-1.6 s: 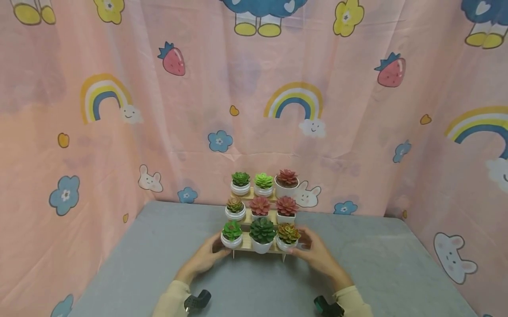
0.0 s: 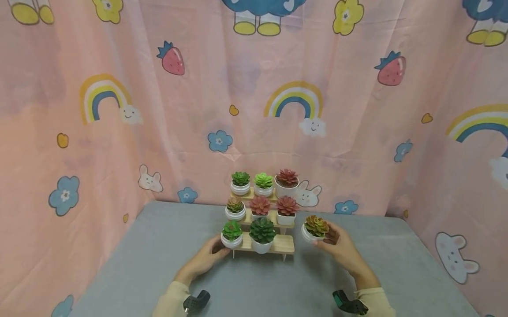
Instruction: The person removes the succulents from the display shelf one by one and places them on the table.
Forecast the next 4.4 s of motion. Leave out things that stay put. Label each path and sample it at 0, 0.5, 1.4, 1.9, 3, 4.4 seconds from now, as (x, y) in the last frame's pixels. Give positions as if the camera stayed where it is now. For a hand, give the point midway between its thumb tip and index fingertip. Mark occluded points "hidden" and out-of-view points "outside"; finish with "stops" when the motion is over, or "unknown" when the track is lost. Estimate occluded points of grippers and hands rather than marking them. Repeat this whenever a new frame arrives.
yellow-brown succulent in round white pot: (314, 230) (318, 233) (317, 240) stops
right hand: (321, 228) (324, 232) (322, 241) (325, 238) (312, 225) (277, 234)

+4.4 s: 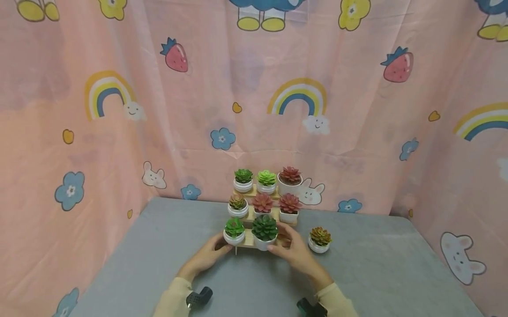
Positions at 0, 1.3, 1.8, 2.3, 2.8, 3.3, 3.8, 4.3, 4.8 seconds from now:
dark green succulent in tall white pot: (264, 232) (268, 236) (278, 240) (289, 238) (315, 228) (333, 223) (339, 224) (347, 226) (346, 234)
right hand: (279, 232) (277, 233) (287, 236) (298, 234) (327, 225) (345, 221) (349, 222) (357, 225) (356, 233)

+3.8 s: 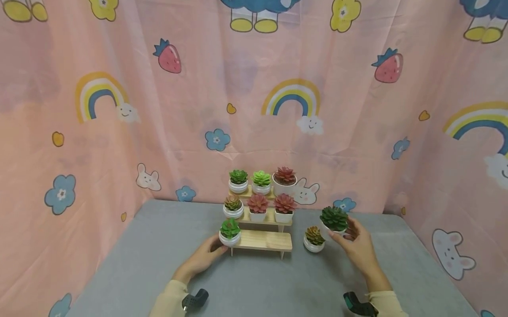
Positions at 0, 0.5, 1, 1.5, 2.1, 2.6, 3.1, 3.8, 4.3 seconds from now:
dark green succulent in tall white pot: (333, 223) (341, 225) (340, 232) (340, 239) stops
right hand: (344, 221) (352, 224) (351, 231) (350, 238) (353, 227) (343, 221) (317, 226) (273, 237) (256, 234)

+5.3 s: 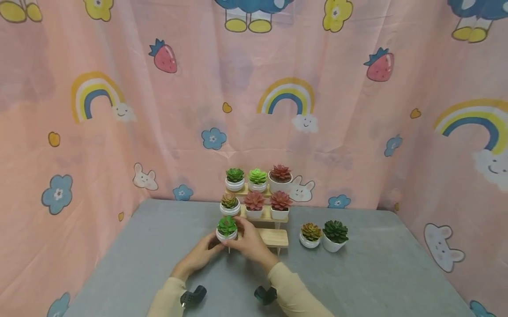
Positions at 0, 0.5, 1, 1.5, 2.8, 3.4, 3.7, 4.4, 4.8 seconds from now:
bright green succulent in round white pot: (227, 229) (227, 230) (234, 235) (251, 241) (293, 232) (326, 221) (339, 220) (364, 222) (363, 231)
right hand: (235, 227) (233, 229) (239, 234) (256, 240) (298, 230) (329, 218) (342, 216) (367, 221) (370, 229)

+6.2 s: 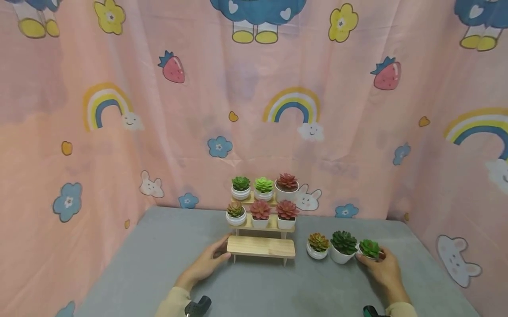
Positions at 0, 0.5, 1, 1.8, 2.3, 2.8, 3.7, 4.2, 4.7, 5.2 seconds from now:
red succulent in square white pot: (287, 214) (287, 214) (287, 214) (287, 214) (287, 214) (287, 214) (287, 214) (292, 213) (302, 221) (310, 233)
right hand: (372, 247) (373, 248) (375, 241) (355, 226) (333, 223) (305, 218) (298, 213) (302, 212) (312, 218) (319, 229)

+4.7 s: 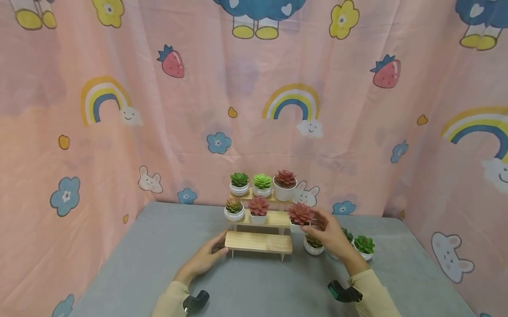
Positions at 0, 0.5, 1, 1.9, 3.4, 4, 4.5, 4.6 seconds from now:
red succulent in square white pot: (299, 217) (308, 229) (314, 240) (317, 258) (321, 264) stops
right hand: (310, 215) (316, 226) (323, 235) (326, 253) (331, 261) stops

